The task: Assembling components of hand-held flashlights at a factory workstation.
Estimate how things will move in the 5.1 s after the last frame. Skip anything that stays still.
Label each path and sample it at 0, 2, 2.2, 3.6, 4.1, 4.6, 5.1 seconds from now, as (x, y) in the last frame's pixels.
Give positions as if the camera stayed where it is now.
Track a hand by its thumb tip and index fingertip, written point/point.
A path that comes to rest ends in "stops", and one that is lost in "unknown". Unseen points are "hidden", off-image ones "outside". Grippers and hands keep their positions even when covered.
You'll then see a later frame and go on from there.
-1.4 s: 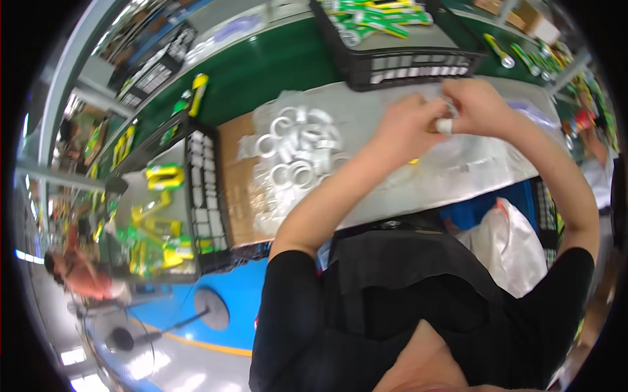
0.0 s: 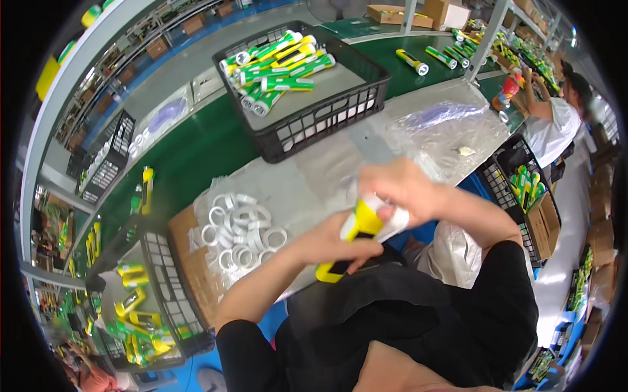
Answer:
green and yellow flashlight: (353, 235) (394, 69) stops
green and yellow flashlight: (147, 189) (342, 232) (356, 238) (344, 238) (329, 201) (328, 202) (339, 199)
white plastic ring: (374, 198) (404, 76) stops
white plastic ring: hidden hidden hidden (271, 240) (272, 196) (307, 184) (341, 176)
left hand: (375, 242)/(376, 207) (311, 202)/(321, 195) (340, 210)/(351, 199) (323, 220)/(328, 199) (281, 214)/(274, 189) (315, 208)/(310, 186) (346, 198)/(340, 174)
right hand: (372, 208)/(359, 178) (339, 246)/(332, 214) (340, 226)/(334, 208) (332, 215)/(316, 204) (314, 188)/(305, 173) (313, 194)/(303, 166) (360, 184)/(342, 159)

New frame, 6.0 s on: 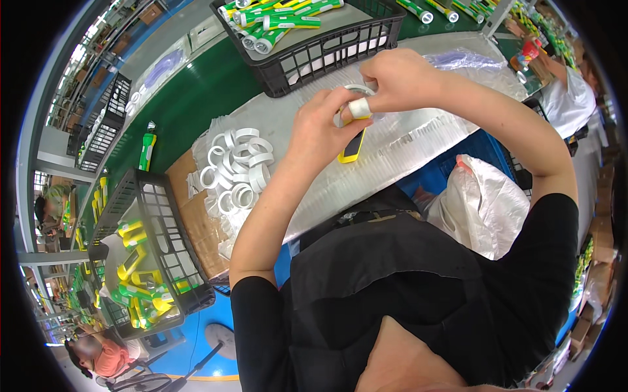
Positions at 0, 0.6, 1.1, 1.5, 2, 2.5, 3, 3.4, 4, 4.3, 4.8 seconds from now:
green and yellow flashlight: (354, 134) (354, 133) (363, 175) (418, 17) (436, 14) (425, 8) (425, 8) (425, 8) hidden hidden hidden
green and yellow flashlight: (147, 150) (147, 150) (147, 150) (147, 150) (155, 138) (302, 78) (361, 188) (385, 176) (397, 159) (366, 185) (329, 147)
white plastic ring: (358, 99) (358, 97) (393, 126) (417, 69) (430, 34) (436, 16) (436, 16) (436, 16) hidden hidden hidden
left hand: (367, 123)/(361, 100) (367, 120)/(360, 100) (381, 165)/(381, 134) (265, 70)/(245, 41) (169, 135)/(151, 125) (296, 78)/(270, 52) (345, 124)/(358, 114) (387, 163)/(386, 131) (362, 133)/(364, 107) (348, 172)/(357, 148) (281, 210)/(271, 198)
right hand: (362, 111)/(383, 85) (357, 104)/(360, 86) (390, 118)/(375, 104) (456, 18)/(446, 21) (424, 13)/(431, 10) (306, 113)/(298, 67) (348, 211)/(336, 167) (364, 153)/(354, 141) (395, 135)/(372, 129) (350, 170)/(334, 160) (346, 131)/(326, 114)

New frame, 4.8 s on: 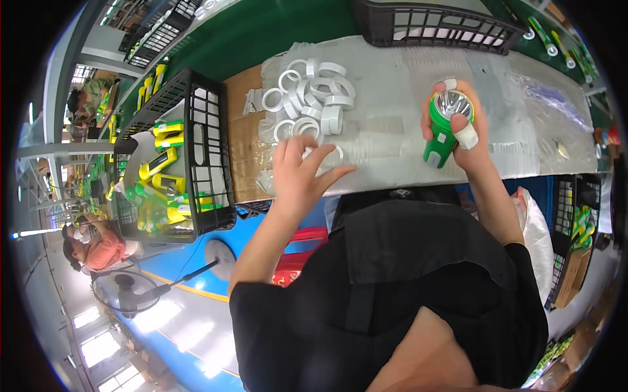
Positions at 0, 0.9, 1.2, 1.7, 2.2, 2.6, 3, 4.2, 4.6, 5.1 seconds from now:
green and yellow flashlight: (444, 131) (449, 129) (455, 134) (451, 134) (449, 133) (449, 135) (450, 134) (484, 106) (538, 20) (527, 19)
green and yellow flashlight: hidden hidden hidden hidden hidden hidden hidden hidden (150, 136) (161, 130)
white plastic ring: (330, 157) (425, 99) (461, 105) (463, 100) (459, 92) (459, 93) (461, 95) hidden hidden hidden
left hand: (340, 163)/(335, 148) (424, 133)/(428, 102) (453, 138)/(457, 108) (457, 128)/(458, 102) (462, 125)/(460, 98) (461, 125)/(461, 100) (465, 123)/(465, 98) (482, 134)/(483, 99) (189, 90)/(175, 88) (189, 121)/(180, 126)
right hand: (453, 118)/(430, 88) (439, 121)/(436, 77) (472, 128)/(468, 101) (461, 115)/(479, 94) (466, 106)/(478, 86) (462, 104)/(476, 86) (459, 106)/(483, 87) (510, 103)/(505, 85) (556, 44)/(557, 46) (531, 23)/(535, 21)

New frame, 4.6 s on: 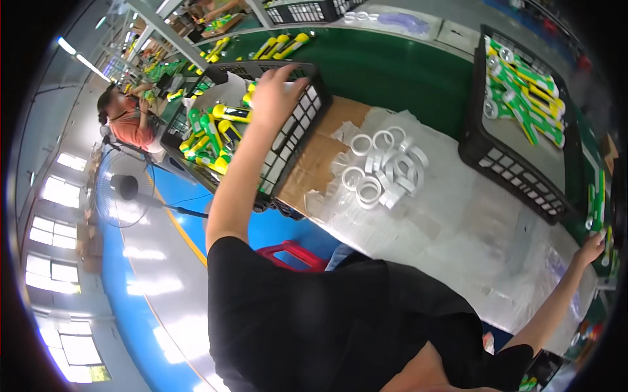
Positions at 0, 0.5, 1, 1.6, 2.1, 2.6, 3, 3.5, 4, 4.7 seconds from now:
green and yellow flashlight: (598, 202) (590, 195) (593, 229) stops
green and yellow flashlight: (250, 96) (255, 92) (272, 68) (458, 286) (455, 300) (476, 302) (470, 295) (446, 272) (488, 240) (486, 233)
white plastic ring: hidden hidden hidden hidden hidden hidden hidden hidden (447, 185) (485, 198)
left hand: (307, 87)/(296, 75) (281, 102)/(270, 99) (275, 80)/(276, 69) (448, 221)/(458, 212) (469, 258)/(475, 262) (481, 246)/(494, 227) (468, 261)/(489, 251) (454, 243)/(470, 234) (450, 180)/(455, 177) (474, 215)/(482, 201)
right hand: (599, 229)/(599, 230) (591, 201)/(596, 200) (526, 201)/(518, 182) (473, 269)/(461, 236) (444, 277)/(447, 255) (489, 287)/(490, 264) (476, 275)/(476, 252) (457, 246)/(453, 225) (493, 229)/(494, 202) (474, 213)/(488, 193)

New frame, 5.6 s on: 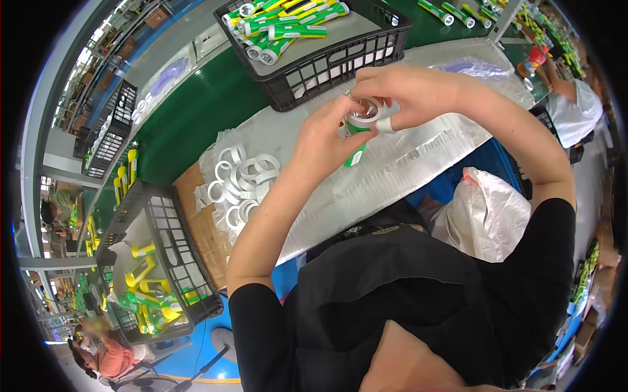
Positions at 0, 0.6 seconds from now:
right hand: (387, 121)/(368, 103) (366, 127)/(370, 92)

